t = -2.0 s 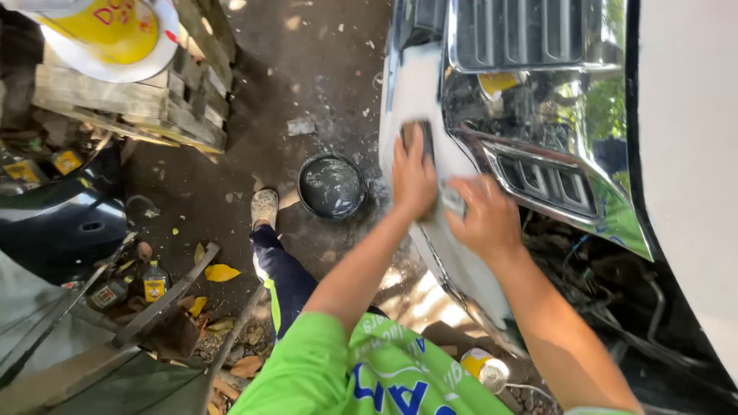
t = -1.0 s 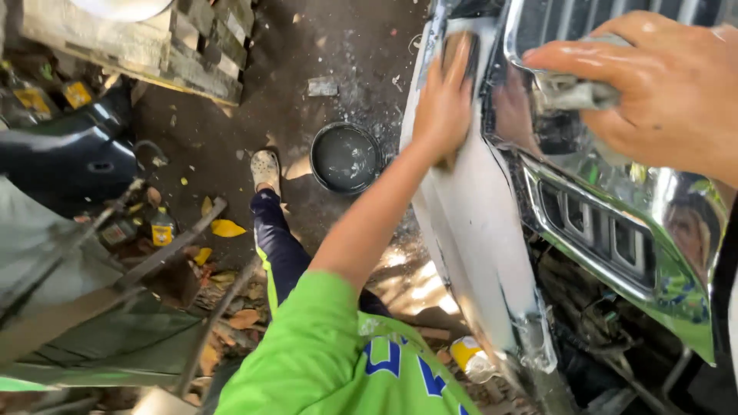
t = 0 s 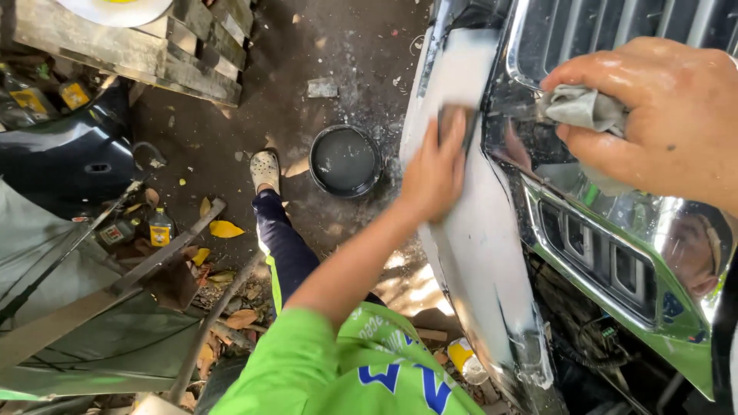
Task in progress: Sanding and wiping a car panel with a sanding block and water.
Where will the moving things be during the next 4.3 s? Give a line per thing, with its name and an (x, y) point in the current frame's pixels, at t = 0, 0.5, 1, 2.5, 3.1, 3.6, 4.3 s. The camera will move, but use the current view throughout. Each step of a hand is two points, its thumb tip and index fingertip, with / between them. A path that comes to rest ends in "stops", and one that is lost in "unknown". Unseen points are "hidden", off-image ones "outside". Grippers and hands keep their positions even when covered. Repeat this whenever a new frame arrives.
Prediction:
dark sanding block: (451, 156) (451, 101) (440, 93) (449, 151) (459, 95) (454, 133) (458, 80)
wet grey rag: (588, 115) (587, 106) (596, 88) (589, 121) (599, 102) (651, 93) (644, 73)
left hand: (460, 153)/(462, 109) (468, 83)/(467, 38) (457, 91)/(451, 46) (458, 157)/(464, 116) (477, 84)/(459, 39) (467, 130)/(453, 85) (479, 63)/(463, 21)
right hand: (573, 123)/(558, 77) (574, 122)/(557, 76) (568, 114)/(560, 70) (583, 129)/(552, 83) (586, 124)/(562, 75) (654, 86)/(636, 96) (629, 76)/(617, 83)

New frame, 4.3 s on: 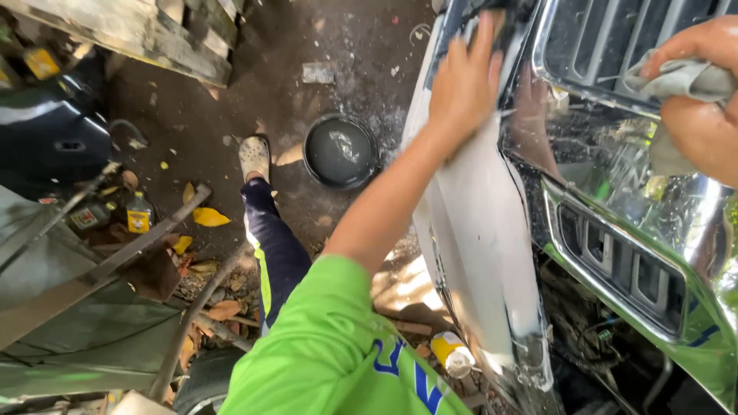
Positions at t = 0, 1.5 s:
dark sanding block: (475, 76) (446, 91)
wet grey rag: (680, 83) (646, 107)
left hand: (498, 60)/(486, 14) (465, 75)/(451, 34)
right hand: (663, 85)/(651, 92) (640, 126)/(611, 86)

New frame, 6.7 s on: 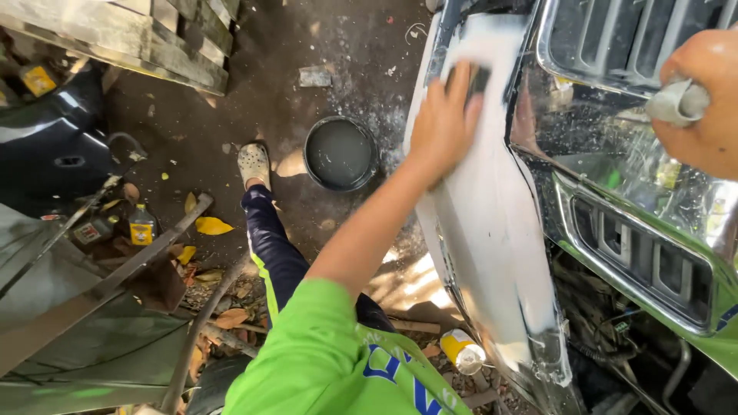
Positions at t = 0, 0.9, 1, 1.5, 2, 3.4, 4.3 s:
dark sanding block: (457, 118) (470, 153) (459, 86) (454, 78) (458, 127) (473, 188) (459, 154)
wet grey rag: (678, 104) (657, 110) (659, 112) (663, 92) (647, 92) (615, 104) (612, 127)
left hand: (478, 102)/(463, 58) (487, 130)/(477, 85) (482, 61)/(468, 17) (479, 44)/(462, 10) (468, 115)/(453, 90) (486, 170)/(474, 128) (477, 124)/(469, 77)
right hand: (658, 108)/(673, 95) (646, 110)/(643, 89) (641, 136)/(643, 98) (635, 118)/(640, 78) (615, 123)/(620, 93) (600, 131)/(593, 90) (624, 154)/(640, 101)

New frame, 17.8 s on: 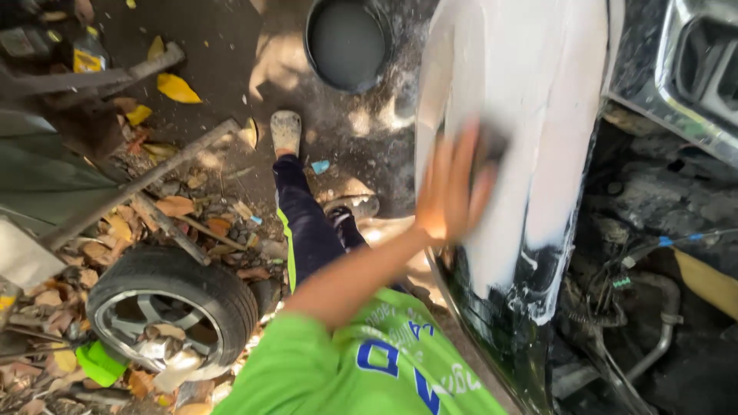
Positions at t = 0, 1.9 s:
dark sanding block: (470, 179) (466, 82)
left hand: (494, 142)/(472, 93) (482, 70)/(455, 17)

